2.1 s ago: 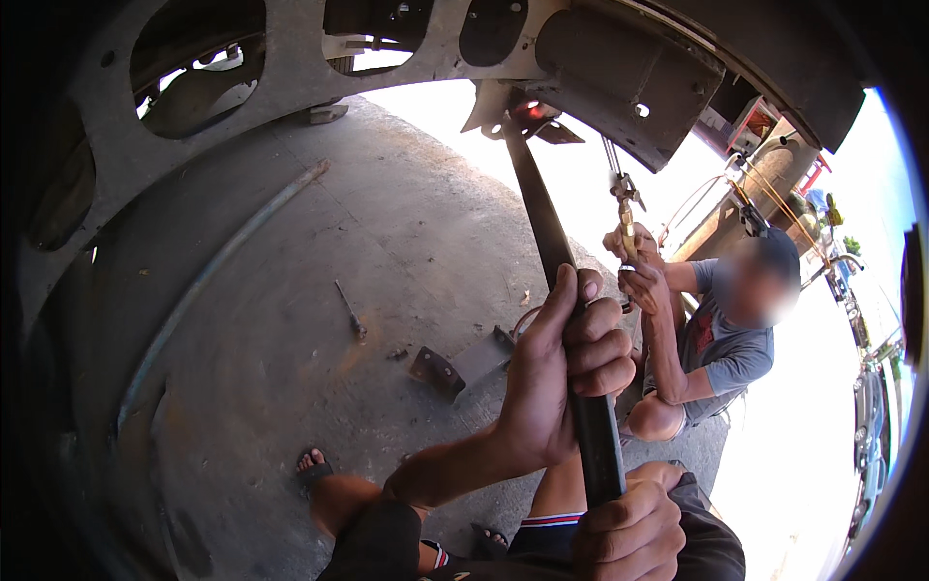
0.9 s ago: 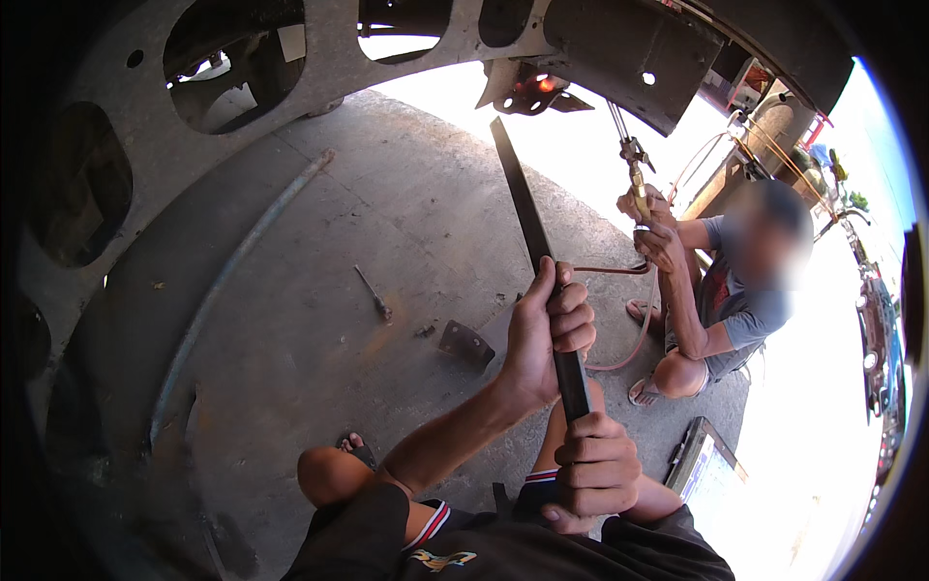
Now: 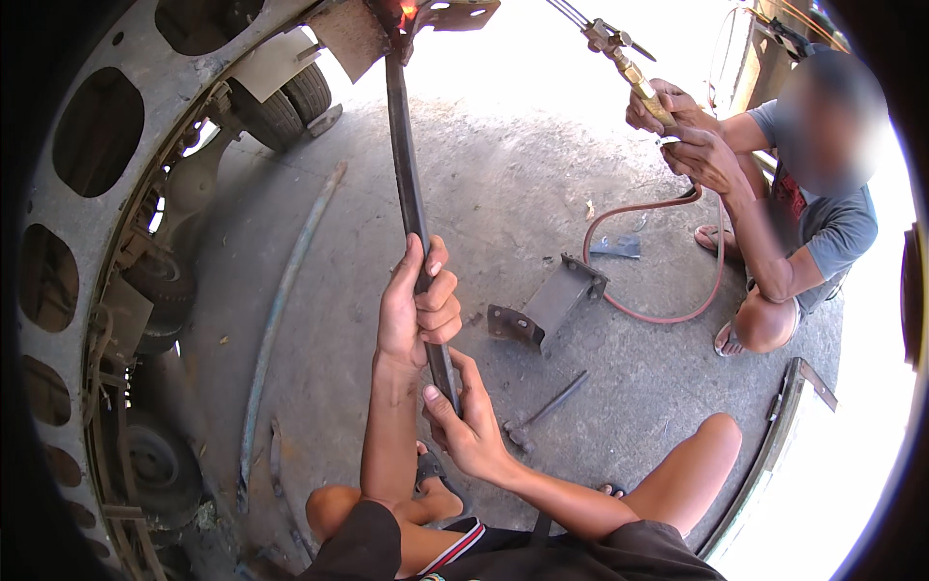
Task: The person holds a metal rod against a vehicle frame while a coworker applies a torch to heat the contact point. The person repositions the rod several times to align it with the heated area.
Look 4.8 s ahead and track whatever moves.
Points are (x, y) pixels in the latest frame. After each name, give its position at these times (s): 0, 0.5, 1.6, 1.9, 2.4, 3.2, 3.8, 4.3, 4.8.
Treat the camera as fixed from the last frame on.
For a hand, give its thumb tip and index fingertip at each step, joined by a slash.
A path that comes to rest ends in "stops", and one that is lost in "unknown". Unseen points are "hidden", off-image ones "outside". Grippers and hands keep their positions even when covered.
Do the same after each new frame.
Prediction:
long dark flat metal pry bar: (417, 244) (419, 256) (312, 368) (436, 334) (500, 273) (495, 290) (571, 276) (567, 233) (562, 260)
left hand: (404, 237)/(427, 267) (404, 223)/(434, 255) (332, 284)/(337, 335) (414, 274)/(449, 314) (478, 285)/(529, 320) (469, 258)/(528, 299) (524, 232)/(607, 269) (552, 247)/(623, 266) (550, 241)/(618, 270)
right hand: (428, 391)/(439, 352) (426, 404)/(436, 371) outside/(333, 477) (449, 547)/(470, 447) (539, 521)/(559, 436) (534, 492)/(551, 423) (665, 488)/(643, 496) (659, 524)/(695, 503) (649, 519)/(678, 508)

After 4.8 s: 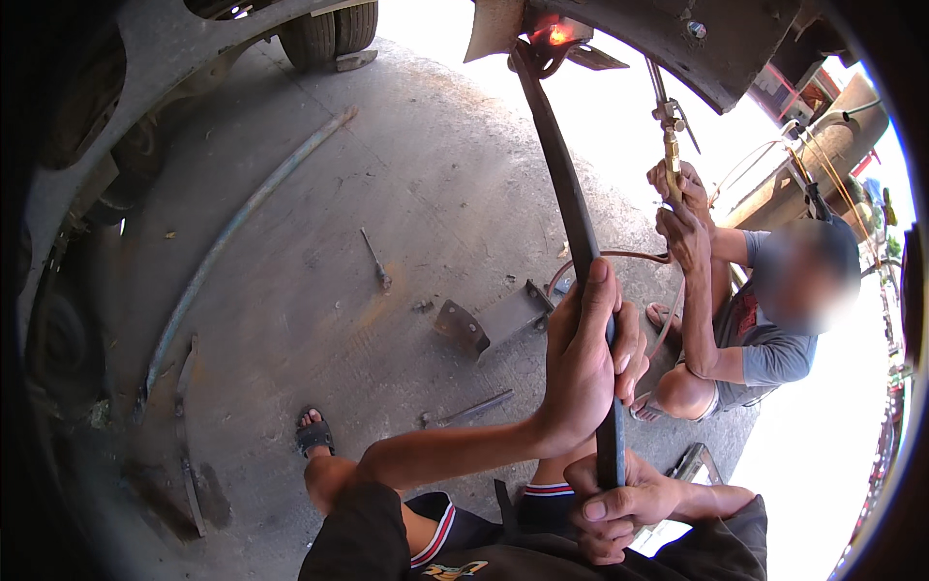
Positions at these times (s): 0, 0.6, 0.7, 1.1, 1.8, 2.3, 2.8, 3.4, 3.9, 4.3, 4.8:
long dark flat metal pry bar: (591, 279) (631, 319) (625, 316) (641, 292) (628, 295) (546, 284) (507, 250) (489, 202) (526, 238) (539, 260) (525, 245)
left hand: (592, 262)/(628, 303) (636, 257)/(660, 294) (628, 248)/(654, 274) (690, 353)/(679, 310) (678, 367)/(675, 318) (567, 296)/(571, 306) (525, 270)/(520, 292) (479, 265)/(479, 274) (463, 284)/(480, 285) (465, 301)/(486, 290) (457, 283)/(469, 275)
right hand: (591, 509)/(611, 508) (624, 519)/(639, 523) (612, 523)/(635, 517) (644, 532)/(663, 503) (623, 502)/(623, 473) (524, 451)/(528, 436) (496, 382)/(485, 385) (439, 347)/(443, 334) (441, 366)/(447, 360) (450, 389)/(445, 390) (436, 338)/(428, 336)

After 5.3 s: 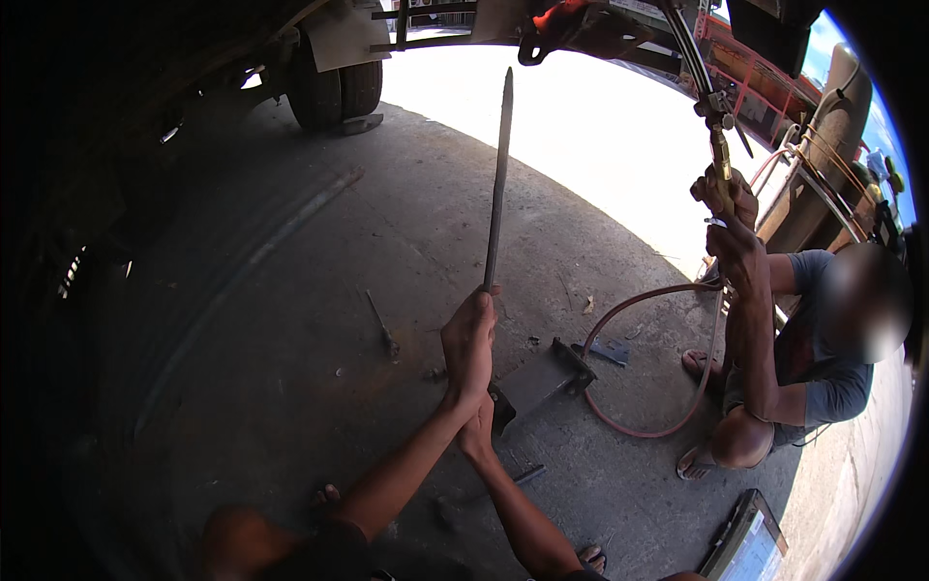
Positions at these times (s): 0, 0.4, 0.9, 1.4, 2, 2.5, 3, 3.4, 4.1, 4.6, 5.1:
long dark flat metal pry bar: (495, 232) (494, 223) (468, 214) (411, 230) (405, 280) (494, 290) (527, 282) (567, 268) (599, 268) (505, 268) (495, 262)
left hand: (481, 295)/(496, 292) (492, 256)/(507, 263) (453, 238)/(480, 259) (383, 281)/(425, 237) (330, 503)/(359, 369) (472, 465)/(467, 413) (521, 474)/(501, 418) (560, 451)/(538, 408) (616, 430)/(587, 394) (487, 429)/(482, 384) (469, 452)/(450, 381)
right hand: (462, 388)/(453, 373) (472, 375)/(438, 386) (428, 398)/(388, 425) (353, 376)/(321, 402) (367, 394)/(335, 427) (430, 429)/(437, 443) (477, 452)/(484, 459) (526, 433)/(520, 447) (594, 431)/(584, 447) (469, 404)/(463, 422) (458, 399)/(438, 410)

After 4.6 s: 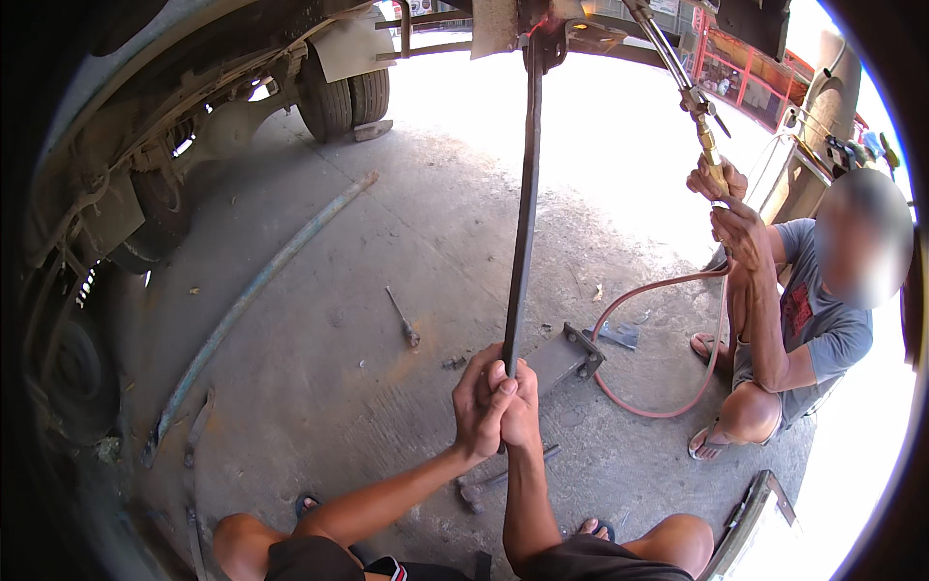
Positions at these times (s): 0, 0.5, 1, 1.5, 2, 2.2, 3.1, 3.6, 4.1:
long dark flat metal pry bar: (524, 247) (515, 242) (582, 246) (563, 250) (521, 255) (510, 248) (470, 242) (431, 232) (518, 253)
left hand: (513, 385)/(506, 350) (498, 404)/(479, 348) (610, 417)/(583, 369) (574, 410)/(554, 362) (483, 427)/(476, 375) (477, 421)/(470, 370) (425, 415)/(417, 351) (358, 377)/(373, 310) (502, 428)/(482, 362)
right hand: (497, 365)/(491, 385) (488, 359)/(469, 374) (590, 378)/(580, 394) (557, 360)/(547, 388) (476, 377)/(465, 402) (469, 371)/(459, 394) (421, 356)/(408, 380) (360, 312)/(348, 338) (482, 370)/(466, 386)

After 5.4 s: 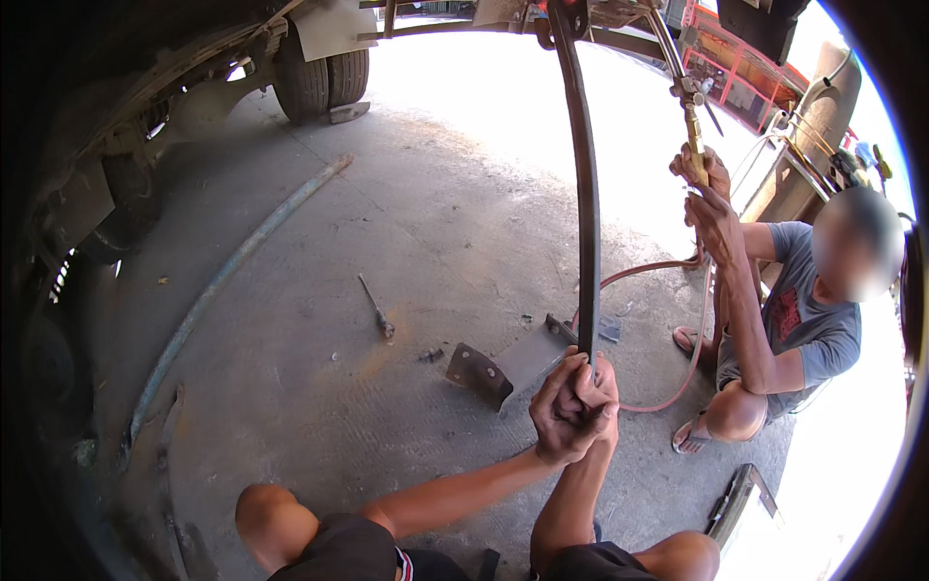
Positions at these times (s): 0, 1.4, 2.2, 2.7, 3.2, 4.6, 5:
long dark flat metal pry bar: (589, 232) (495, 253) (572, 248) (454, 254) (358, 199) (570, 228) (491, 232)
left hand: (608, 412)/(576, 357) (476, 443)/(459, 379) (575, 422)/(557, 378) (392, 429)/(397, 363) (253, 367)/(274, 271) (590, 402)/(546, 352) (482, 427)/(444, 360)
right hand: (558, 365)/(556, 375) (466, 399)/(437, 422) (549, 395)/(534, 399) (380, 384)/(371, 398) (278, 271)/(271, 291) (552, 354)/(542, 360) (475, 353)/(447, 376)

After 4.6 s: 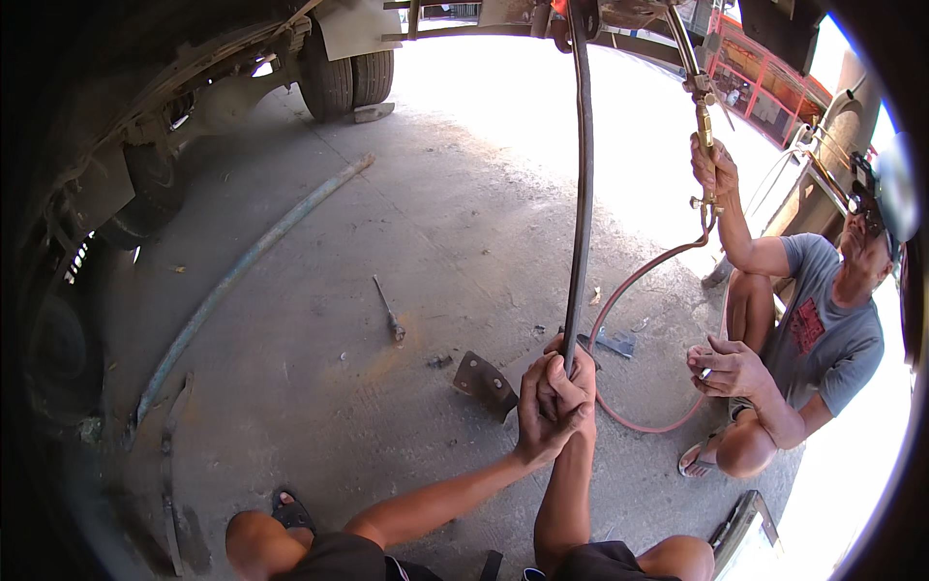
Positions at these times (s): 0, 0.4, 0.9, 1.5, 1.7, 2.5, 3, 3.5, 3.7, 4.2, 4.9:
long dark flat metal pry bar: (584, 225) (498, 224) (517, 239) (585, 237) (599, 232) (601, 234) (582, 239) (600, 238) (612, 229) (623, 200) (476, 269)
left hand: (595, 413)/(551, 356) (474, 430)/(442, 357) (537, 441)/(492, 359) (589, 309)/(594, 290) (613, 307)/(615, 286) (614, 342)/(615, 295) (588, 332)/(591, 286) (607, 310)/(624, 310) (625, 302)/(644, 294) (643, 294)/(650, 295) (505, 327)/(519, 335)
right hand: (556, 358)/(547, 364) (473, 351)/(444, 374) (523, 356)/(494, 382) (615, 338)/(568, 360) (645, 357)/(578, 329) (592, 431)/(611, 389) (567, 408)/(582, 380) (602, 395)/(608, 397) (621, 391)/(628, 390) (631, 353)/(637, 357) (525, 389)/(537, 391)

